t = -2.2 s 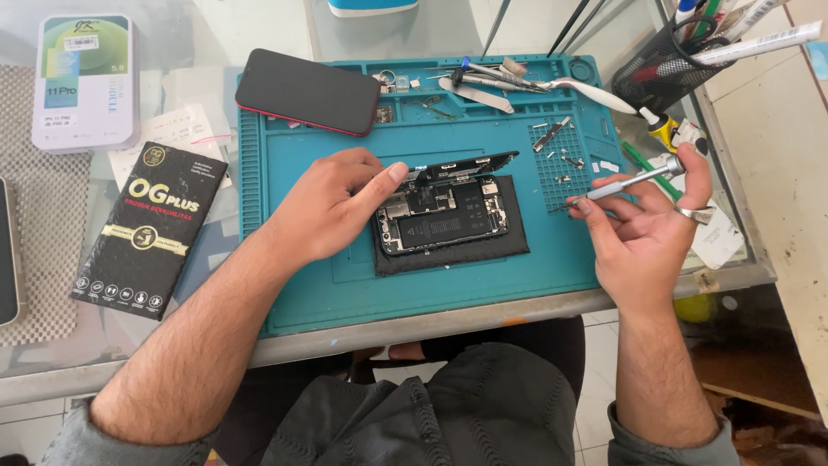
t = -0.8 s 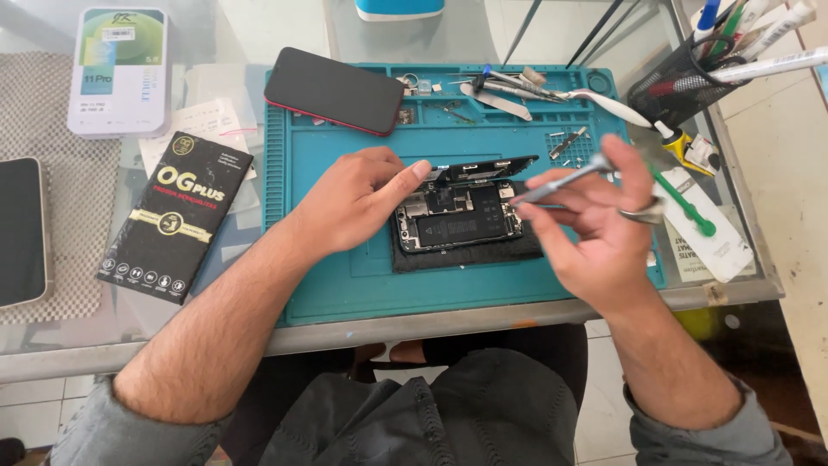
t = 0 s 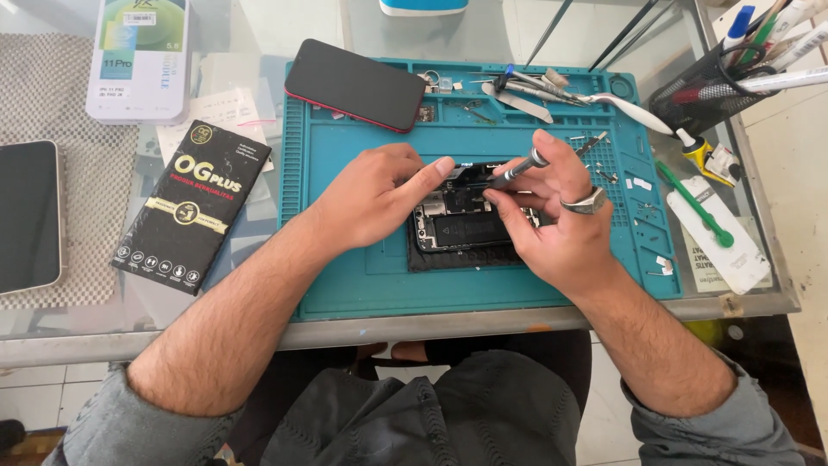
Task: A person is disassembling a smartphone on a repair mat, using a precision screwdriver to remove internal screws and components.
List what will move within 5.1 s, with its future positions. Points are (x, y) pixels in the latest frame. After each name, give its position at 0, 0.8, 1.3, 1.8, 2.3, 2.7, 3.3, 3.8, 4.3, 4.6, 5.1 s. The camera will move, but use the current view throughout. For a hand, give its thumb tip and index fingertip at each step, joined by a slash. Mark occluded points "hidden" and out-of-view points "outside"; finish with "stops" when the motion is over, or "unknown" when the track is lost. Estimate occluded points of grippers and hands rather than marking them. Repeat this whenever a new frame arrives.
silver precision screwdriver: (510, 173) (508, 172) (512, 174) (513, 174) (514, 176) (516, 172) (576, 180) (641, 224) (661, 187) stops
right hand: (494, 198)/(537, 142) (491, 197)/(534, 141) (502, 187)/(528, 149) (500, 187)/(529, 151) (503, 186)/(530, 154) (512, 187)/(532, 152) (570, 181)/(617, 149) (632, 230)/(680, 194) (622, 204)/(722, 152) (622, 204)/(719, 158) (616, 205)/(709, 157)

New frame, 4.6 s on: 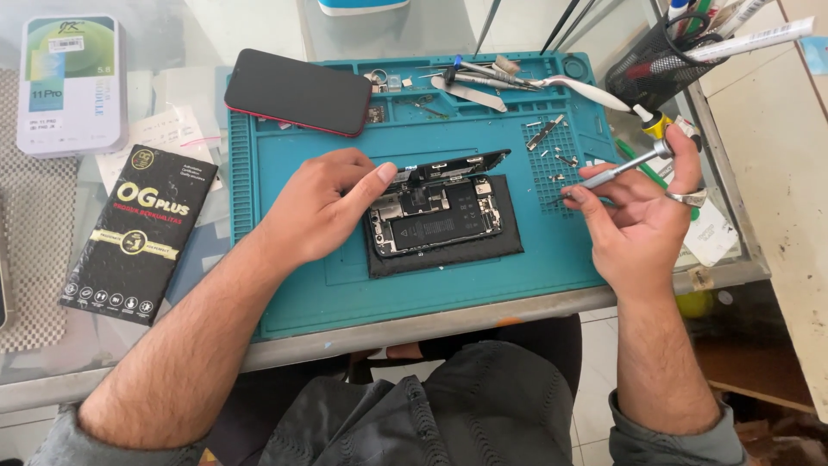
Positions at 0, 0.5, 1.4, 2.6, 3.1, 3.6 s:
silver precision screwdriver: (615, 171) (611, 170) (614, 173) (458, 169) (455, 169) (448, 177)
right hand: (579, 188)/(667, 132) (574, 189)/(657, 133) (577, 191)/(668, 136) (433, 200)/(475, 129) (432, 201)/(472, 130) (431, 207)/(459, 143)

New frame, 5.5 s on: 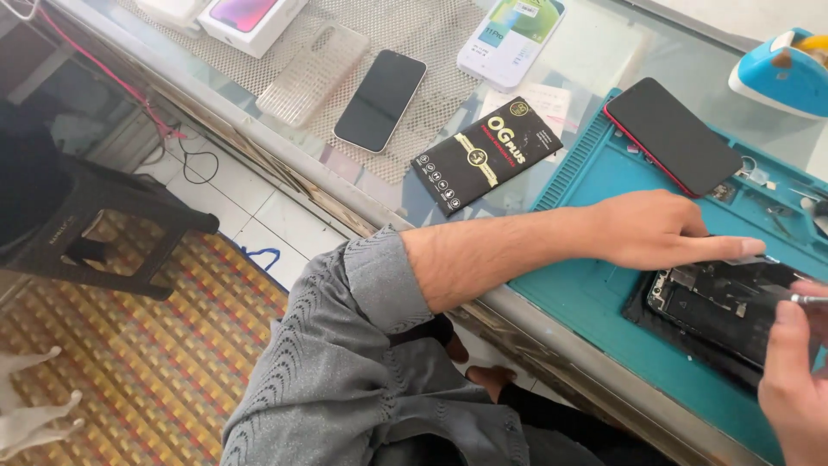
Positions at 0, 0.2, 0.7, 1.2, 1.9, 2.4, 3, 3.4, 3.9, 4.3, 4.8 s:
silver precision screwdriver: (805, 300) (806, 300) (811, 303) (814, 304) (800, 309) outside outside outside stops
left hand: (743, 258)/(665, 238) (747, 258)/(663, 234) (749, 247)/(655, 253) stops
right hand: (788, 304)/(798, 296) (788, 304)/(797, 296) (774, 310)/outside (773, 312)/outside (754, 308)/outside outside outside outside outside outside outside

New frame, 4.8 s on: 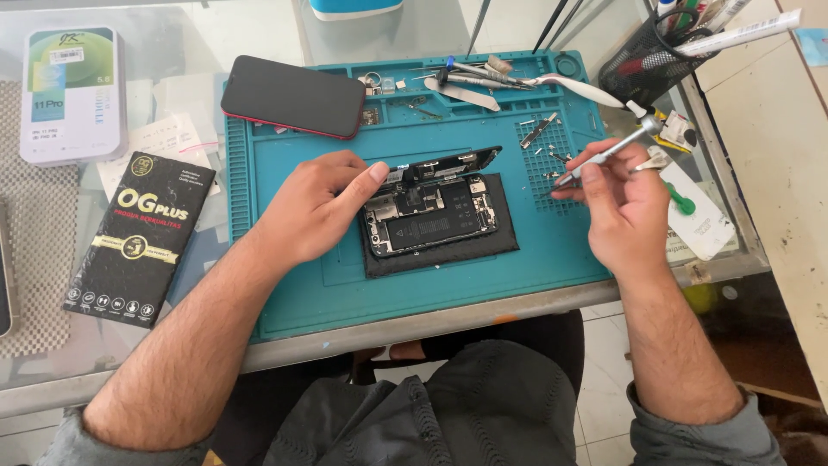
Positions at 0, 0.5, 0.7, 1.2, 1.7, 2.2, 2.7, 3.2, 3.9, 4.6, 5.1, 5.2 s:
silver precision screwdriver: (607, 153) (612, 154) (617, 152) (592, 164) (598, 161) (602, 160) (604, 160) (603, 160) (603, 161) (616, 152) (465, 157) (458, 156)
right hand: (589, 166)/(589, 149) (602, 163)/(604, 144) (601, 165)/(607, 145) (573, 175)/(584, 157) (581, 173)/(592, 155) (586, 171)/(595, 153) (586, 171)/(597, 152) (584, 172)/(595, 154) (584, 174)/(595, 156) (587, 166)/(607, 142) (450, 184)/(479, 107) (443, 182)/(495, 98)

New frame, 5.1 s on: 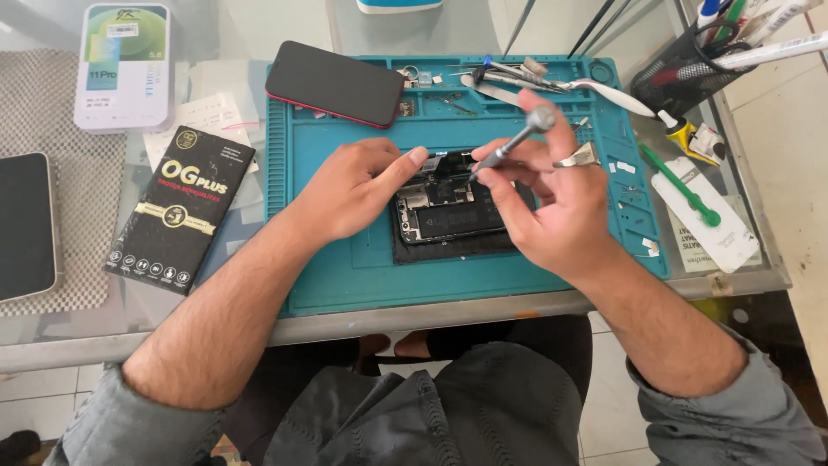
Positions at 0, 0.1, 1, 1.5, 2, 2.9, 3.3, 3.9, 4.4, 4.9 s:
silver precision screwdriver: (507, 146) (501, 144) (480, 151) stops
right hand: (489, 172)/(527, 97) (482, 171)/(545, 89) (463, 170)/(496, 125) (462, 169)/(492, 126) (471, 160)/(486, 122) (466, 167)/(495, 120) (466, 167)/(494, 122) (464, 166)/(493, 121) (461, 165)/(486, 124) (478, 157)/(489, 121)

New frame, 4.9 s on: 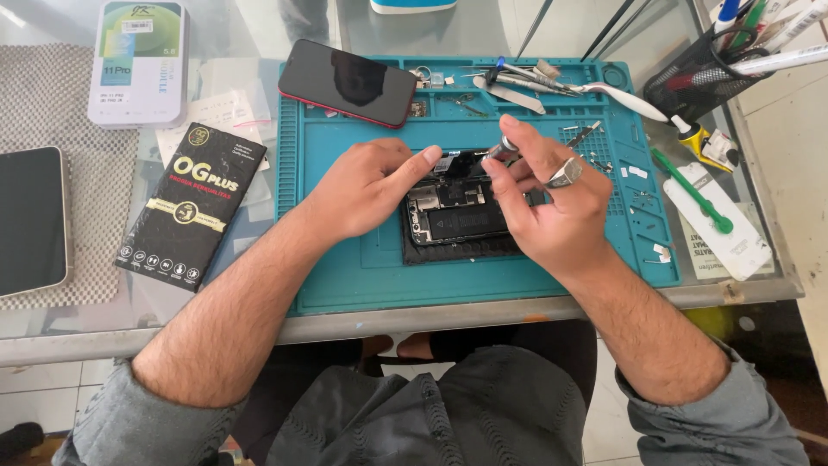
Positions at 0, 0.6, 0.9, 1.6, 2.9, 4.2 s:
silver precision screwdriver: (498, 154) (500, 152) (500, 154) (495, 157) (652, 174) (654, 161)
right hand: (495, 161)/(508, 125) (497, 161)/(513, 122) (490, 163)/(509, 129) (486, 168)/(505, 136) (612, 194)/(733, 136) (628, 179)/(645, 151)

